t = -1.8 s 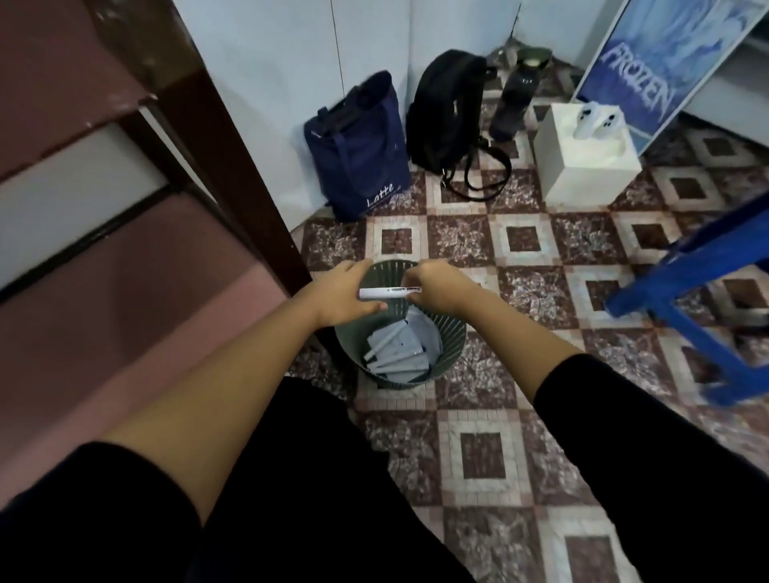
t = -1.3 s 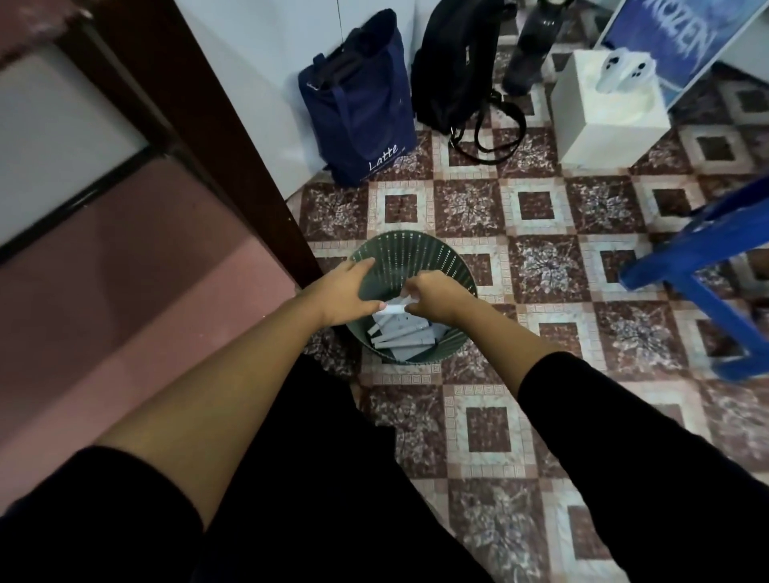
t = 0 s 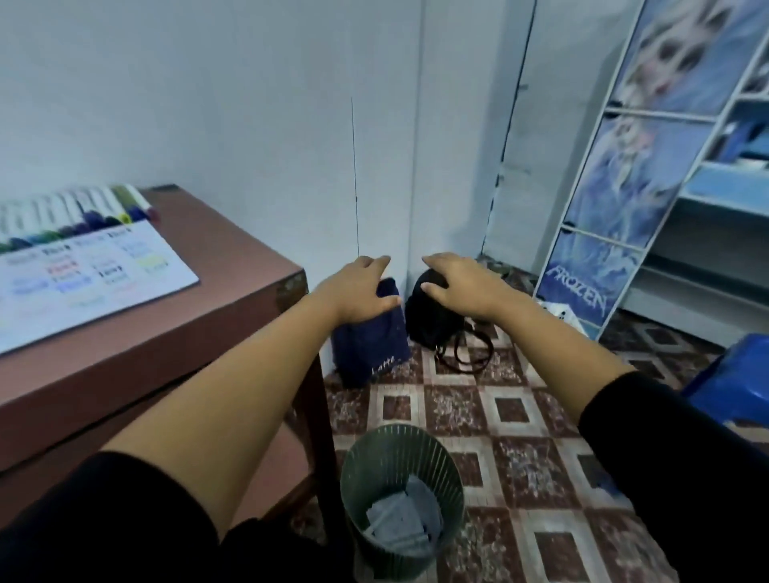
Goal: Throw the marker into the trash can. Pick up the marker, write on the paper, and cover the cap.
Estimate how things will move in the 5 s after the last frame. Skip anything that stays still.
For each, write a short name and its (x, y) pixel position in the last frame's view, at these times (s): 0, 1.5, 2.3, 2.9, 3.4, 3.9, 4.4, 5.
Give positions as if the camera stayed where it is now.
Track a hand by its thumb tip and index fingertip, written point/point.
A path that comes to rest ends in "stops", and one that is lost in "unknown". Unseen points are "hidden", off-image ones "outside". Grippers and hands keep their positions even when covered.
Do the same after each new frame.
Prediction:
white marker with pink end: (139, 201) (139, 201) (139, 201) (135, 193) (150, 190) outside outside outside
left hand: (402, 295)/(388, 251) outside outside outside outside outside outside outside
right hand: (423, 284)/(423, 254) outside (117, 191)/(123, 200) (151, 199)/(148, 203) (159, 188)/(159, 193) outside outside outside

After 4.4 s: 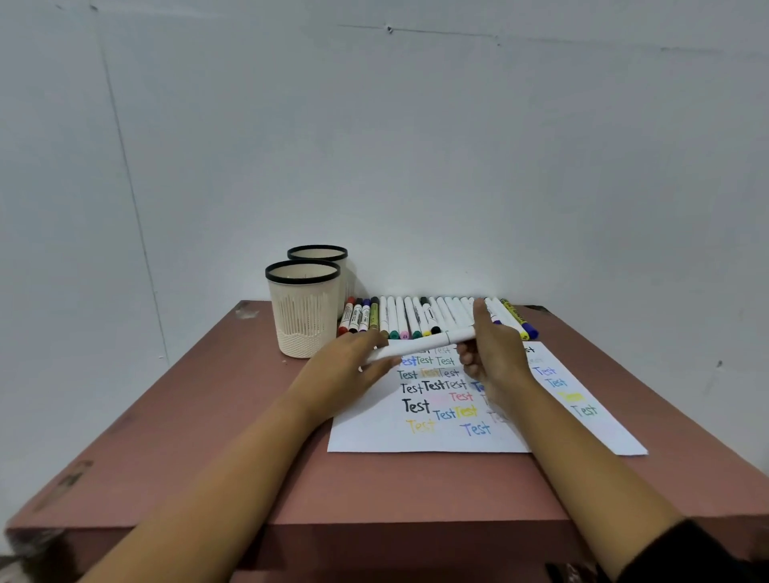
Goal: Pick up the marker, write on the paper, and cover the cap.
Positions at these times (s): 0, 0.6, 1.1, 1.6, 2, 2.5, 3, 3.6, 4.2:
white marker with pink end: (423, 344) (429, 331) (434, 333) (467, 321) (441, 307) (420, 316) (417, 319) (421, 318) (424, 316)
white marker cap: hidden hidden hidden (359, 340) (337, 343) (322, 342) stops
left hand: (399, 352)/(387, 343) (394, 342)/(386, 357) (399, 353)/(393, 349) (371, 335)/(371, 325) (344, 340)/(353, 342) (334, 337)/(344, 342) stops
right hand: (476, 298)/(457, 336) (408, 340)/(405, 345) (411, 329)/(408, 342) (450, 307)/(446, 317) (401, 326)/(405, 325) (383, 333)/(391, 338) (383, 335)/(384, 340) (386, 332)/(386, 339) (392, 330)/(394, 339)

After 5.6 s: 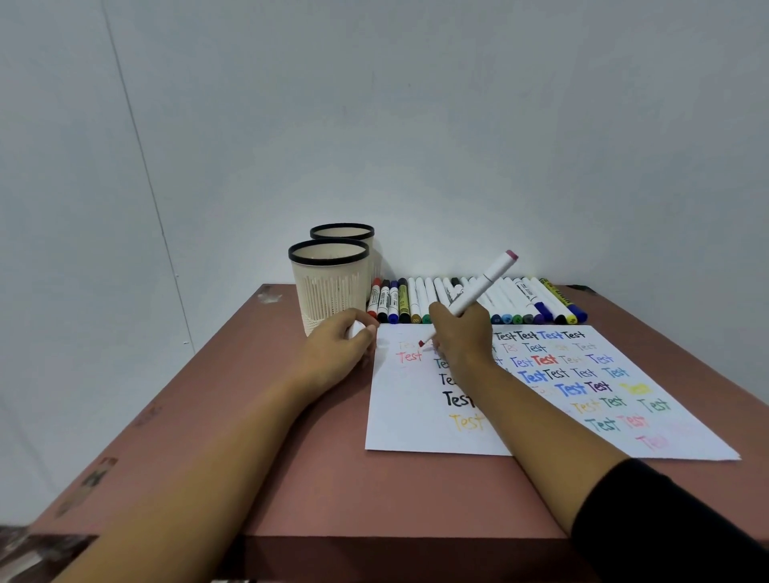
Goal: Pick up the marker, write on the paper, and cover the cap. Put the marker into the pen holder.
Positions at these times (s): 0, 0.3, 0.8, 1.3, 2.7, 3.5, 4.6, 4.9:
white marker with pink end: (471, 296) (486, 294) (462, 291) (441, 297) (344, 181) hidden (318, 228) (318, 228)
white marker cap: (356, 328) (365, 330) (376, 329) hidden hidden hidden hidden hidden
left hand: (369, 323)/(379, 327) (380, 322)/(389, 318) (385, 328)/(384, 315) (386, 314)/(395, 328) (316, 151)/(320, 159) (357, 211)/(352, 198) (416, 333)/(419, 334) (424, 339)/(425, 333)
right hand: (437, 309)/(441, 319) (438, 287)/(445, 302) (419, 284)/(419, 298) (398, 292)/(406, 311) (421, 326)/(424, 348) (417, 322)/(414, 333) (581, 297)/(574, 307) (582, 310)/(582, 308)

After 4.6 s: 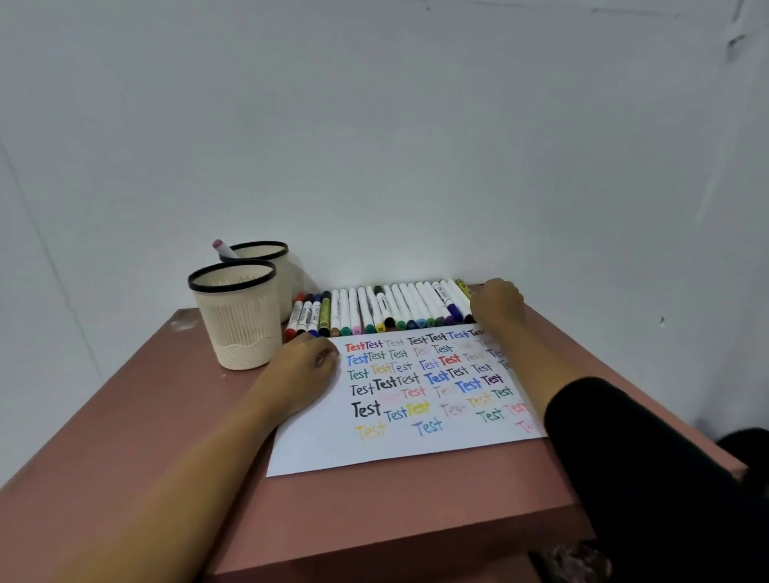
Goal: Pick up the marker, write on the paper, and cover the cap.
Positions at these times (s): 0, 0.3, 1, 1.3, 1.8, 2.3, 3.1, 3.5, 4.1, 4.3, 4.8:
yellow marker with blue ends: (467, 292) (470, 296) (423, 264) (320, 315) (366, 305) (372, 316) (406, 299) (373, 317) (352, 332) (355, 332) (359, 333)
blue marker cap: hidden hidden (437, 285) (349, 339) hidden hidden (283, 333) (278, 341) (270, 347) stops
left hand: (333, 348)/(337, 347) (341, 353)/(343, 347) (338, 342)/(340, 333) (327, 314)/(335, 341) (346, 329)/(347, 325) (353, 335)/(348, 345) (300, 321)/(305, 322) (286, 336)/(299, 340) stops
right hand: (485, 298)/(480, 308) (489, 309)/(490, 306) (438, 278)/(440, 294) (353, 328)/(354, 342) (356, 299)/(358, 325) (360, 302)/(362, 323) (383, 295)/(395, 294) (345, 324)/(363, 313) (328, 353)/(343, 337) (331, 350)/(345, 334) (333, 347)/(350, 334)

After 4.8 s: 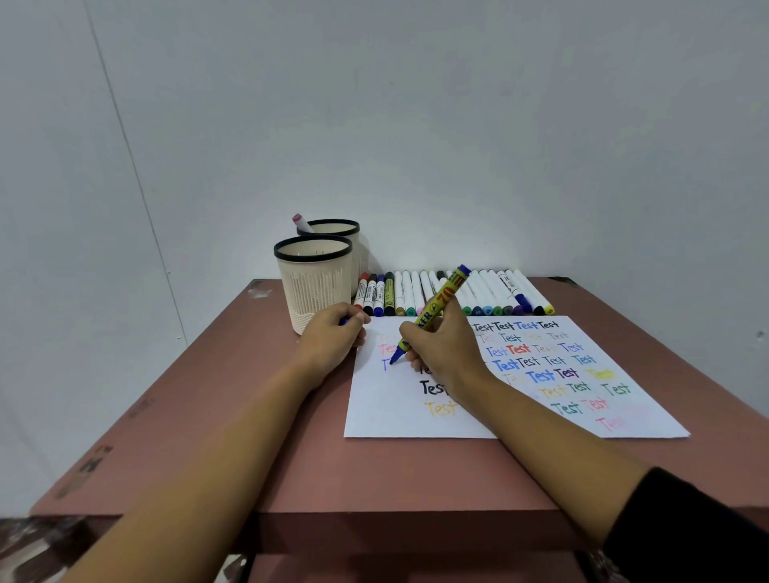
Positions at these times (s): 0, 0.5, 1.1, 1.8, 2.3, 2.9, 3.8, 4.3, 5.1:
yellow marker with blue ends: (433, 311) (433, 312) (438, 311) (444, 310) (460, 305) (459, 295) (436, 298) (412, 292) (329, 168)
blue marker cap: (345, 320) (346, 320) (345, 320) (347, 321) (357, 316) (379, 332) (389, 320) (367, 299) (298, 133)
left hand: (356, 311)/(368, 317) (357, 311)/(368, 319) (359, 312)/(370, 321) (359, 312)/(371, 321) (365, 304)/(372, 313) (390, 335)/(383, 323) (390, 311)/(401, 334) (380, 295)/(381, 300) (311, 141)/(301, 126)
right hand: (403, 324)/(422, 312) (404, 324)/(421, 313) (408, 319)/(427, 310) (414, 312)/(433, 308) (434, 308)/(448, 305) (439, 291)/(446, 292) (414, 300)/(416, 298) (454, 276)/(449, 281) (422, 338)/(417, 335)

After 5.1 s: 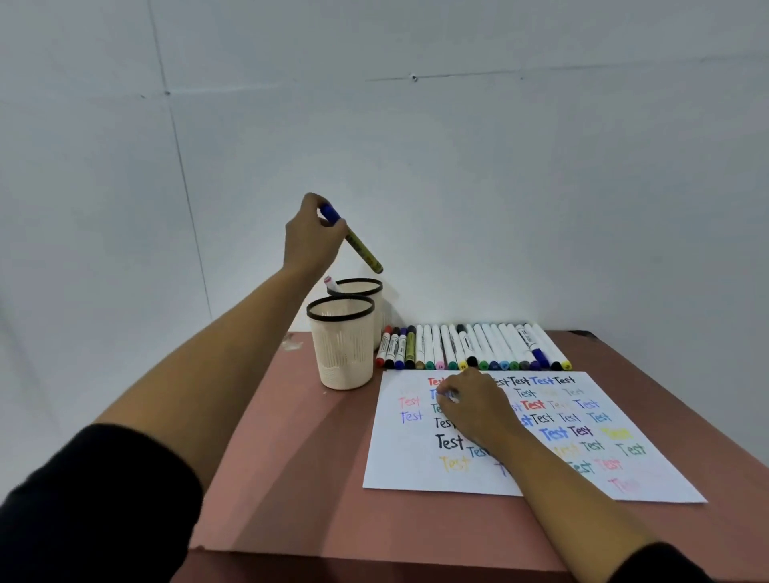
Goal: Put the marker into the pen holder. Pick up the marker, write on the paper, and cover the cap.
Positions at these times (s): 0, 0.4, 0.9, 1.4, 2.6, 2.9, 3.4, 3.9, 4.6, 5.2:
yellow marker with blue ends: (354, 240) (356, 279) (346, 285) (336, 291) stops
blue marker cap: (329, 214) (348, 261) (341, 274) (333, 287) stops
white marker with yellow end: (550, 347) (550, 347) (550, 347) (550, 347) (550, 347) (547, 341) (549, 321) (447, 335) (458, 358) (462, 362)
left hand: (340, 220)/(332, 209) (355, 267)/(347, 260) (385, 259)/(382, 254) (407, 373)/(412, 374) (396, 362)/(406, 369) (395, 363)/(407, 370) (397, 363)/(407, 368) (406, 366)/(401, 340) (429, 372)/(423, 356) (439, 382)/(427, 384)
right hand: (439, 390)/(434, 387) (437, 388)/(433, 383) (438, 388)/(434, 383) (440, 386)/(436, 384) (564, 357)/(562, 359) (566, 358)/(565, 356) (573, 339)/(571, 346) (493, 322)/(486, 352) (460, 342)/(457, 356) (437, 364)/(436, 367)

